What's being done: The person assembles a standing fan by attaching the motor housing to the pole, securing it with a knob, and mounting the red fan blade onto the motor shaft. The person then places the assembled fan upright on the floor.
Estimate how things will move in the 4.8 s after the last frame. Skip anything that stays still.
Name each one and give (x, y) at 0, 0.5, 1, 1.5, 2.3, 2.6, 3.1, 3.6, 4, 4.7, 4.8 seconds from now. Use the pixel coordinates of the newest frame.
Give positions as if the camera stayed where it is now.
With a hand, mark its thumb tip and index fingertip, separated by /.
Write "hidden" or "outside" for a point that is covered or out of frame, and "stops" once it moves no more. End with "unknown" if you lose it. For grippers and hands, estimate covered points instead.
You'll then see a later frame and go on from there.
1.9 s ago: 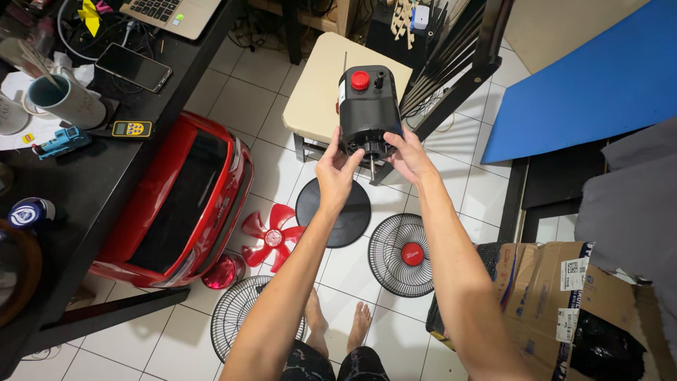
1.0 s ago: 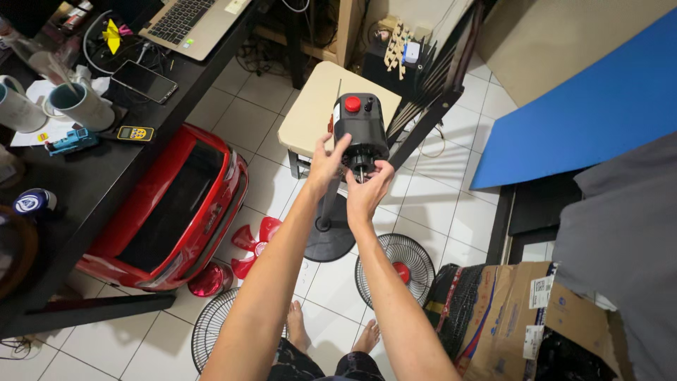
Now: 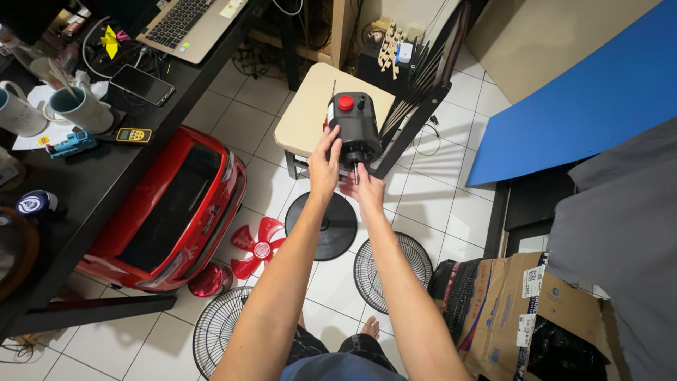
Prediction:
left hand: (339, 141)/(336, 127) (338, 143)/(337, 129) (334, 143)/(334, 128) (335, 142)/(335, 126) (336, 145)/(335, 129) (337, 145)/(337, 129) (336, 145)/(335, 128) (335, 153)/(333, 136) (344, 138)/(326, 119) (342, 140)/(333, 123) (341, 139)/(332, 121)
right hand: (360, 164)/(355, 171) (355, 164)/(363, 163) (366, 169)/(358, 174) (362, 171)/(366, 165) (343, 171)/(360, 166) (343, 171)/(370, 155) (341, 165)/(366, 167) (350, 157)/(368, 163) (348, 165)/(359, 167) (340, 166)/(367, 163) (340, 164)/(362, 169)

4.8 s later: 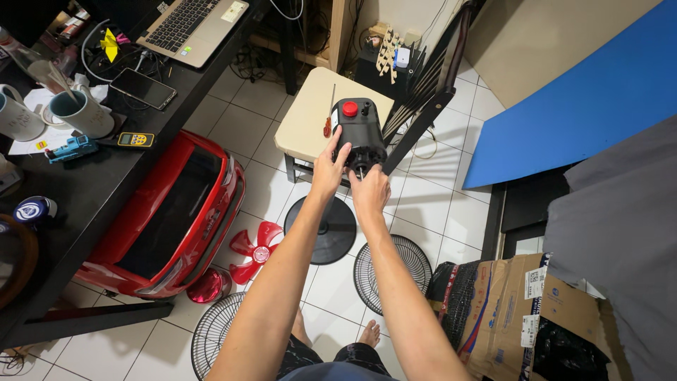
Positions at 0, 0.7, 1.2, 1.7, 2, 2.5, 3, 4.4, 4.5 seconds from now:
right hand: (346, 169)/(369, 174) (349, 167)/(368, 175) (348, 163)/(362, 175) (357, 161)/(355, 177) (344, 169)/(368, 172) (345, 168)/(374, 166) (349, 164)/(366, 173) stops

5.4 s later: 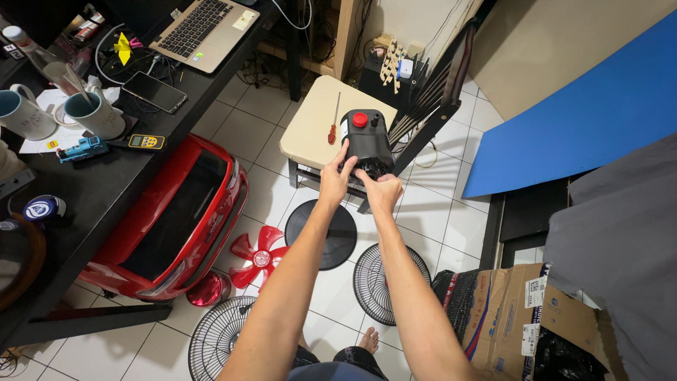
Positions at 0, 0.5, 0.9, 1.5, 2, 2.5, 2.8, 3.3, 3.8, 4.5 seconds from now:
black standing fan motor housing on pole: (365, 139) (368, 157) stops
red fan blade: (261, 258) (261, 258) (261, 258) (261, 258) (271, 278) (273, 259) (280, 227) (270, 221) (279, 237) (372, 218)
black plastic lock nut: (372, 169) (374, 183) stops
left hand: (355, 158)/(346, 141) (320, 182)/(316, 175) (269, 233)/(272, 227) (251, 284)/(252, 283) (274, 291)/(268, 295) (277, 264)/(269, 266) (296, 269)/(289, 265) (249, 273)/(231, 269) (258, 254)/(233, 244) (364, 231)/(351, 218)
right hand: (357, 171)/(375, 185) (383, 197)/(361, 199) (306, 218)/(290, 224) (268, 273)/(274, 277) (277, 275)/(284, 264) (286, 256)/(289, 255) (289, 232)/(292, 232) (282, 235)/(284, 234) (297, 250)/(299, 240) (380, 234)/(383, 230)

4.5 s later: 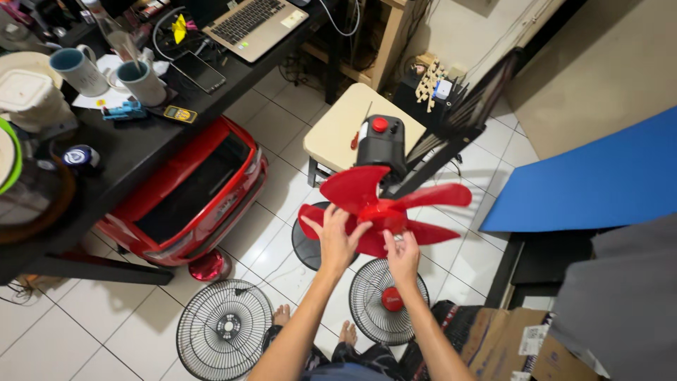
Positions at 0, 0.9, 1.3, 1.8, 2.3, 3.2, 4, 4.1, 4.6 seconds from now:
black standing fan motor housing on pole: (381, 144) (381, 144) (381, 144) (381, 144) (381, 144) (381, 144) (381, 144) (381, 144) (384, 166)
red fan blade: (381, 215) (385, 216) (383, 230) (385, 224) (384, 223) (384, 212) (383, 203) (381, 201) (378, 216)
left hand: (370, 224)/(359, 209) (374, 225)/(362, 210) (367, 233)/(360, 216) (367, 227)/(362, 209) (366, 224)/(361, 206) (370, 221)/(358, 201) (367, 211)/(351, 200) (364, 210)/(349, 198) (359, 224)/(344, 213)
right hand: (386, 234)/(391, 230) (390, 227)/(395, 223) (386, 233)/(394, 227) (388, 238)/(386, 233) (389, 239)/(389, 233) (392, 228)/(397, 224) (483, 215)/(477, 216) (494, 195)/(492, 199) (416, 174)/(411, 165)

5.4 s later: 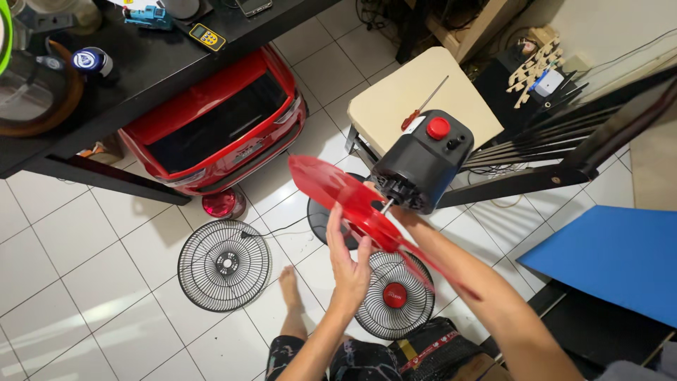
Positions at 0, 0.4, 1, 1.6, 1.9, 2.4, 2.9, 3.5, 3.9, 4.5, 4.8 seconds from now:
black standing fan motor housing on pole: (425, 159) (429, 175) (421, 185) (415, 183) (415, 183) (415, 183) (415, 183) (414, 196) (413, 193) (412, 186) (411, 186)
red fan blade: (370, 222) (345, 173) (342, 146) (338, 147) (335, 147) (338, 149) (343, 149) (342, 152) (339, 151) (342, 150) (347, 155)
left hand: (367, 234)/(339, 205) (341, 180)/(325, 143) (334, 138)/(336, 127) (328, 134)/(333, 128) (327, 137)/(331, 129) (330, 136)/(333, 131) (335, 139)/(337, 132) (335, 144)/(338, 134) (335, 138)/(336, 134) (340, 132)/(338, 145) (349, 140)/(345, 144)
right hand: (380, 183)/(367, 180) (371, 173)/(358, 174) (376, 180)/(383, 174) (325, 203)/(347, 160) (326, 200)/(357, 163) (363, 208)/(380, 208) (380, 213)/(384, 205) (366, 206)/(367, 148) (360, 187)/(362, 160) (384, 214)/(397, 134) (382, 214)/(394, 134)

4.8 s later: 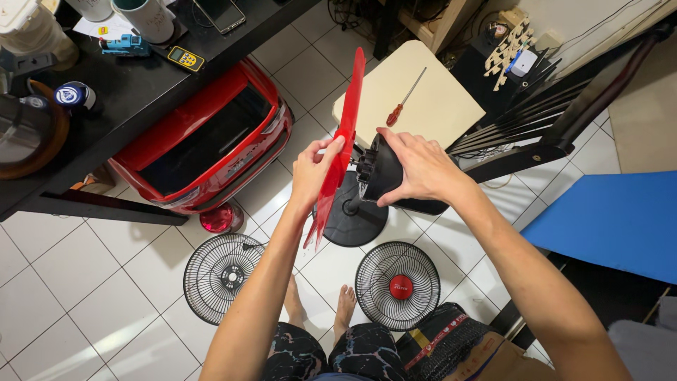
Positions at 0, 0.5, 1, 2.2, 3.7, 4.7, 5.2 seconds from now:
black standing fan motor housing on pole: (406, 177) (408, 176) (410, 177) (401, 165) (422, 173) hidden hidden
red fan blade: (340, 155) (341, 155) (342, 157) (356, 188) (382, 190) hidden hidden
small white blade cap: hidden hidden hidden hidden hidden (309, 250) (295, 254)
left hand: (340, 140)/(336, 144) (341, 135)/(339, 153) (340, 131)/(337, 157) (363, 211)/(327, 181) (244, 281)/(242, 267) (290, 262)/(290, 258) (282, 265)/(282, 260)
right hand: (382, 207)/(383, 128) (381, 207)/(381, 128) (381, 208)/(381, 129) (419, 205)/(359, 149) (275, 275)/(271, 266) (309, 254)/(311, 246) (291, 257)/(297, 250)

